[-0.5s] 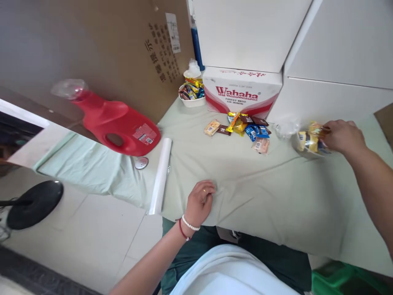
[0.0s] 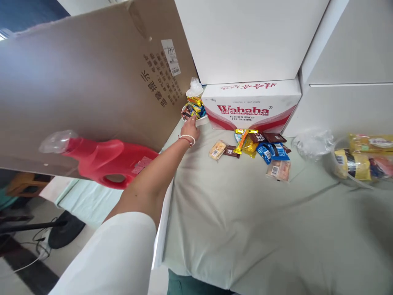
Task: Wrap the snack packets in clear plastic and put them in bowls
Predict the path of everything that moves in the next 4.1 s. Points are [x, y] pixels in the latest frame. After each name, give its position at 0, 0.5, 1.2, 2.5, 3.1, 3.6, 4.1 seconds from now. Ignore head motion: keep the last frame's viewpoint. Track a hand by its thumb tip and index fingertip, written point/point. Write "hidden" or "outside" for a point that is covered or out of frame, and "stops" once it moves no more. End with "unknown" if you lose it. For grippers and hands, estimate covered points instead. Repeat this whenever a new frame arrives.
white bowl of colorful snack bars: [195, 112] [195, 131] [230, 160] stops
white paper bowl with blue print: [195, 93] [195, 93] [195, 93] [195, 93] [190, 106] [178, 164] [191, 168]
clear plastic wrap sheet: [196, 85] [196, 85] [196, 85] [196, 85] [188, 97] [182, 175] [221, 202]
left hand: [202, 123]/[197, 118] [195, 149]/[197, 149] [210, 171]/[217, 164] unknown

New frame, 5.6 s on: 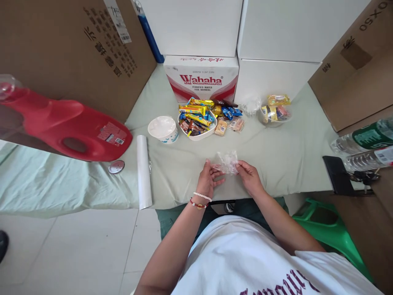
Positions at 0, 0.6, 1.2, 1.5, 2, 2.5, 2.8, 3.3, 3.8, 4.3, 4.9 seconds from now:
clear plastic wrap sheet: [227, 162] [223, 166] [221, 165] [221, 164] [210, 172] [222, 169] [219, 167] [224, 167] [225, 171] [225, 171] [220, 170]
orange cracker packet: [221, 127] [221, 127] [221, 127] [221, 127] [221, 127] [221, 127] [221, 127] [221, 127] [219, 128] [221, 159] [222, 168]
left hand: [212, 160]/[217, 167] [220, 163]/[215, 166] [195, 161]/[192, 169] [190, 168]/[180, 170] [226, 180]/[221, 181] [215, 174]/[214, 173] [193, 173]/[186, 167] [208, 173]/[204, 159] [209, 178]/[204, 163] [210, 178]/[204, 163] [197, 200]/[205, 185]
right hand: [235, 166]/[231, 166] [230, 168]/[232, 160] [243, 155]/[243, 159] [248, 160]/[244, 160] [234, 207]/[225, 207] [230, 168]/[229, 168] [240, 168]/[239, 163] [251, 152]/[250, 148] [225, 131]/[213, 122] [222, 163]/[218, 152] [245, 197]/[238, 185]

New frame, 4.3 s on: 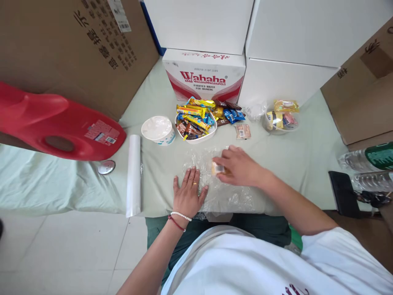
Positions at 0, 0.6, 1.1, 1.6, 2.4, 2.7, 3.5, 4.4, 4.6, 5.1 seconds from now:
clear plastic wrap sheet: [222, 180] [216, 177] [215, 167] [216, 167] [222, 174] [215, 178] [224, 173] [282, 119] [281, 119] [275, 109]
orange cracker packet: [218, 168] [218, 177] [218, 177] [221, 176] [215, 177] [215, 176] [222, 175] [282, 119] [281, 119] [275, 109]
left hand: [205, 185]/[200, 168] [189, 209]/[198, 194] [185, 168]/[185, 166] [212, 189]/[219, 176] unknown
right hand: [219, 173]/[216, 160] [240, 211]/[234, 198] [240, 160]/[237, 158] [217, 154]/[213, 153] [220, 186]/[207, 184] [220, 183]/[208, 185] [234, 171]/[233, 171] [295, 110]/[288, 107] [282, 107]/[278, 109] [268, 101]/[269, 99]

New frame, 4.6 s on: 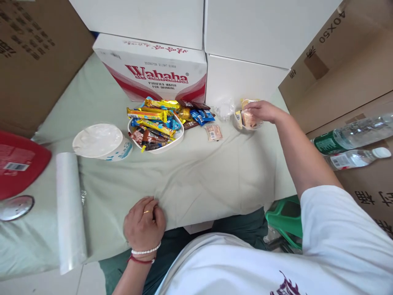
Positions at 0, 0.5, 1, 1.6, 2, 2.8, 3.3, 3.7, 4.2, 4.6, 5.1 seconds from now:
clear plastic wrap sheet: [249, 118] [242, 109] [244, 113] [247, 117] stops
orange cracker packet: [249, 119] [242, 109] [244, 113] [247, 117] stops
clear plastic wrap sheet: [224, 109] [224, 109] [222, 106] [206, 183] [196, 188] [196, 193] [186, 215] [192, 192] [186, 200] [191, 185] [194, 189]
left hand: [156, 206]/[159, 202] [155, 207]/[159, 202] [155, 208]/[159, 203] [203, 187]/[199, 185] [188, 188]/[185, 191] [173, 189]/[181, 194] [151, 196]/[167, 190] [175, 191]/[180, 186] [145, 181]/[159, 184] [158, 180]/[160, 191] [166, 187]/[160, 180]
right hand: [248, 107]/[245, 109] [234, 102]/[235, 99] [220, 89]/[221, 95] [208, 185]/[211, 185] [202, 199]/[206, 178] [220, 172]/[221, 171] [211, 175]/[213, 173] [184, 203]/[175, 193] [207, 177]/[211, 178] [215, 167]/[218, 171] [218, 166]/[216, 167]

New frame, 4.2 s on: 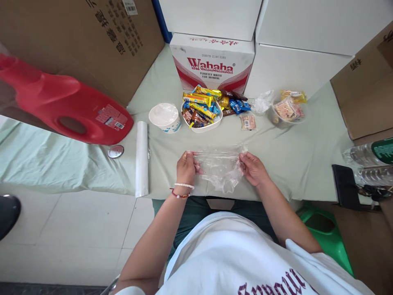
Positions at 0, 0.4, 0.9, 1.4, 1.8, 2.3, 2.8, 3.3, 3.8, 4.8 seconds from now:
clear plastic wrap sheet: [220, 168] [224, 159] [226, 163] [231, 162] [233, 154] [238, 157] [229, 159] [228, 164] [228, 164] [226, 156]
pink cracker packet: [248, 121] [248, 121] [248, 121] [248, 121] [248, 121] [248, 121] [248, 121] [253, 123] [223, 164] [225, 163]
left hand: [190, 148]/[197, 155] [197, 152]/[197, 162] [203, 158]/[199, 152] [206, 153]/[208, 146] [206, 156]/[209, 153] [218, 156]/[221, 150] [215, 178]/[212, 155] [211, 190]/[210, 162] [209, 188]/[207, 161] [187, 153]/[187, 147]
right hand: [239, 155]/[240, 159] [246, 150]/[247, 155] [247, 151]/[245, 153] [262, 157]/[260, 161] [237, 165]/[231, 163] [210, 181]/[204, 172] [266, 145]/[267, 146] [251, 127]/[255, 119] [229, 170]/[220, 161] [233, 141]/[233, 131]

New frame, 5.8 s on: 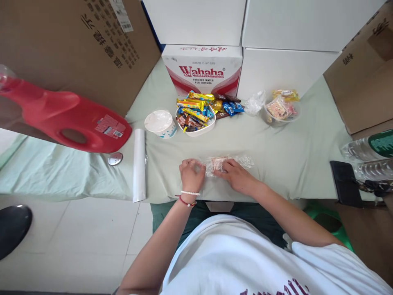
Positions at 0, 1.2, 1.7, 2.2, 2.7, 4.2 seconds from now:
clear plastic wrap sheet: [226, 165] [221, 156] [297, 117] [283, 105] [279, 104] [291, 108]
pink cracker packet: [219, 165] [219, 157] [297, 119] [283, 106] [279, 105] [291, 108]
clear plastic wrap sheet: [255, 102] [255, 102] [255, 102] [255, 102] [255, 102] [247, 132]
left hand: [204, 163]/[201, 165] [197, 186]/[202, 183] [197, 177]/[199, 174] stops
right hand: [225, 175]/[212, 174] [204, 176]/[209, 165] [306, 115]/[307, 111] [295, 104]/[292, 103] [291, 103]/[287, 103] [258, 125]/[255, 125]

